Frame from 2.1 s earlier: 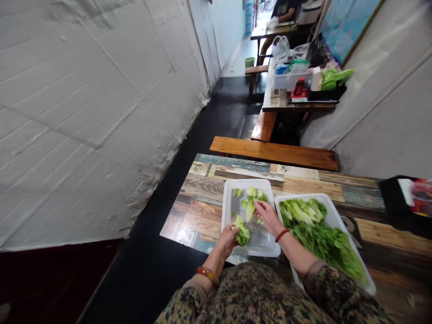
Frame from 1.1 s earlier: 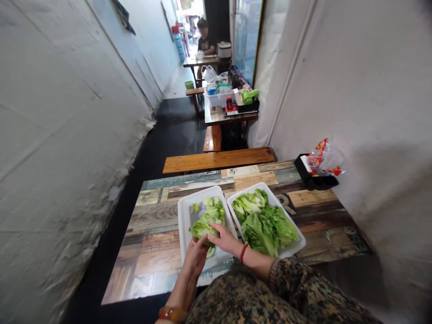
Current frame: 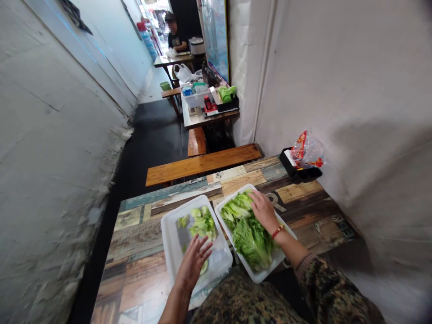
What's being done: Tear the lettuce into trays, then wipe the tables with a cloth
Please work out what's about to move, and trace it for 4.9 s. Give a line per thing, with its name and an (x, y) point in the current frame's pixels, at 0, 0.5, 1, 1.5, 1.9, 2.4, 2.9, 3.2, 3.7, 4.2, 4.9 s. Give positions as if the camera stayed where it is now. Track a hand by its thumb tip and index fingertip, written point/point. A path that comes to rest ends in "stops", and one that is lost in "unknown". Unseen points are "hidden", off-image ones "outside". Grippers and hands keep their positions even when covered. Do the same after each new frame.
small bunch of lettuce leaves: (204, 267) (204, 267) (204, 267) (204, 267) (206, 256) (189, 258) (195, 256) (196, 252) (210, 243) (251, 201) hidden
left hand: (200, 239)/(199, 233) (197, 241)/(196, 235) (188, 247)/(188, 243) (177, 259)/(178, 258) (180, 267)/(179, 260) (183, 266)/(186, 265) (190, 264)/(197, 254) (192, 259)/(194, 254) (205, 242)/(210, 236) (200, 240)/(200, 234) (185, 250)/(188, 246)
right hand: (253, 203)/(247, 195) (249, 206)/(247, 197) (247, 209)/(242, 202) (207, 266)/(199, 260) (206, 255)/(204, 259) (196, 252)/(196, 252) (185, 253)/(187, 252) (197, 242)/(196, 239) (208, 247)/(200, 238) (252, 203)/(248, 195) (241, 204)/(237, 200)

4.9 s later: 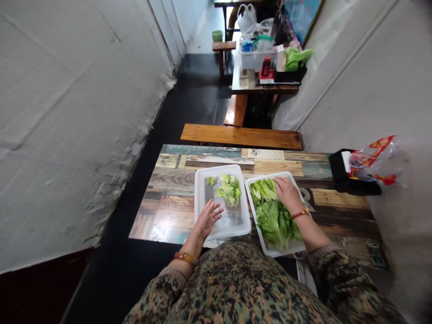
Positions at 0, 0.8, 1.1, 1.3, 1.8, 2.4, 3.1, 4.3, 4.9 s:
bunch of pale lettuce pieces: (227, 193) (221, 206) (217, 219) (212, 211) (213, 207) (210, 210) (211, 202) (208, 209) (208, 209)
left hand: (214, 202)/(213, 199) (216, 215)/(211, 204) (222, 223)/(223, 214) (215, 217)/(213, 213) (217, 212)/(213, 208) (213, 212)/(209, 212) (214, 211)/(211, 210) (212, 210)/(209, 210) (211, 209)/(210, 209)
right hand: (277, 184)/(272, 179) (225, 207)/(224, 211) (222, 216)/(221, 222) (224, 206)/(221, 203) (226, 195)/(224, 195) (220, 198)/(214, 197) (216, 214)/(211, 211) (216, 208)/(213, 201) (213, 190)/(207, 190)

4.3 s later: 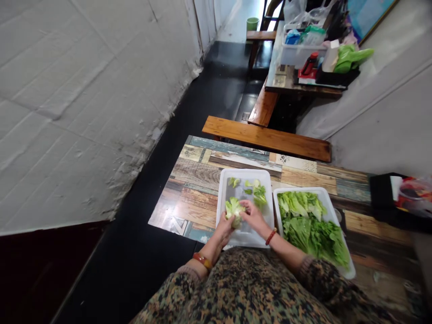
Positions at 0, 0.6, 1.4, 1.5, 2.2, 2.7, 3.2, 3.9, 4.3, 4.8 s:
bunch of pale lettuce pieces: (234, 210) (234, 210) (234, 204) (232, 206) (233, 208) (251, 208) (285, 205) (318, 199) stops
left hand: (238, 213)/(233, 210) (238, 212)/(234, 210) (239, 208)/(237, 206) (238, 209)/(235, 207) (238, 208)/(237, 209) (253, 211)/(251, 208) (289, 216)/(285, 206) (296, 212)/(284, 199) (290, 206)/(279, 197) (269, 201)/(259, 194)
right hand: (242, 210)/(239, 203) (240, 191)/(233, 190) (239, 211)/(238, 211) (239, 205)/(236, 205) (246, 204)/(241, 197) (260, 211)/(253, 210) (286, 216)/(282, 205) (321, 208)/(320, 194) (333, 202)/(329, 190) (304, 203)/(310, 191)

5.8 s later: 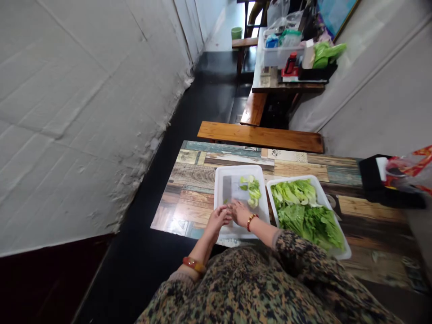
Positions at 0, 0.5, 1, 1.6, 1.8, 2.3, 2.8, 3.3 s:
handful of green lettuce pieces: (253, 191) (248, 190) (243, 204) (225, 208) (227, 212) (230, 210) (229, 213) (229, 213)
left hand: (228, 209)/(227, 208) (230, 206)/(229, 205) (234, 203)/(234, 200) (227, 205)/(226, 207) stops
right hand: (231, 215)/(226, 214) (248, 203)/(244, 198) (248, 201)/(245, 195) (252, 200)/(246, 197) (249, 208)/(243, 204) (240, 205)/(240, 204) (252, 195)/(246, 193) (249, 199)/(248, 199)

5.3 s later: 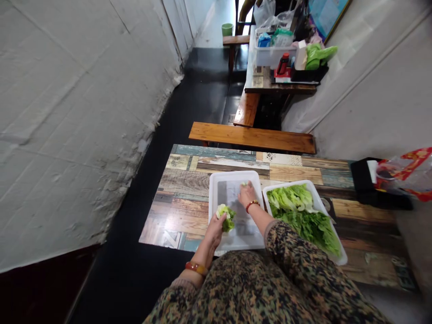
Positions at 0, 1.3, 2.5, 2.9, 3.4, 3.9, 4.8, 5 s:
handful of green lettuce pieces: (225, 217) (218, 218) (283, 195) stops
left hand: (228, 213)/(225, 211) (225, 217)/(218, 213) (287, 208)/(286, 203) (272, 206)/(268, 201) (269, 206)/(265, 202) (268, 209)/(264, 204) (259, 211)/(256, 205) (257, 211)/(254, 206)

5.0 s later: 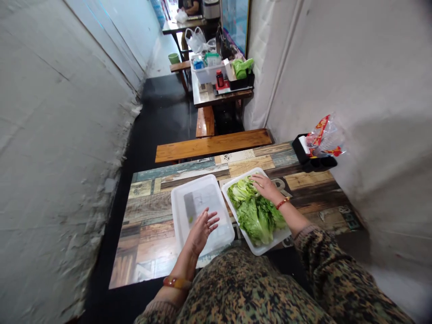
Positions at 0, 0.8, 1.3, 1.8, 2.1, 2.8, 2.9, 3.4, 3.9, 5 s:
small lettuce scrap: hidden hidden hidden (254, 201) (257, 201) (224, 212) (222, 214) (203, 219) (177, 231) (189, 237)
left hand: (207, 213)/(209, 209) (208, 216)/(209, 213) (229, 208)/(227, 202) (253, 205)/(256, 205) (257, 205)/(256, 206) (225, 210)/(221, 212) (222, 212)/(218, 215) (202, 218)/(200, 220) (177, 233)/(175, 231) (189, 243)/(191, 236)
right hand: (252, 186)/(247, 182) (245, 225)/(239, 219) (255, 212)/(256, 204) (257, 207)/(256, 204) (256, 206)/(256, 205) (247, 221)/(241, 215) (246, 222)/(240, 216) (244, 228)/(238, 225) (221, 225)/(215, 220) (206, 236)/(203, 238)

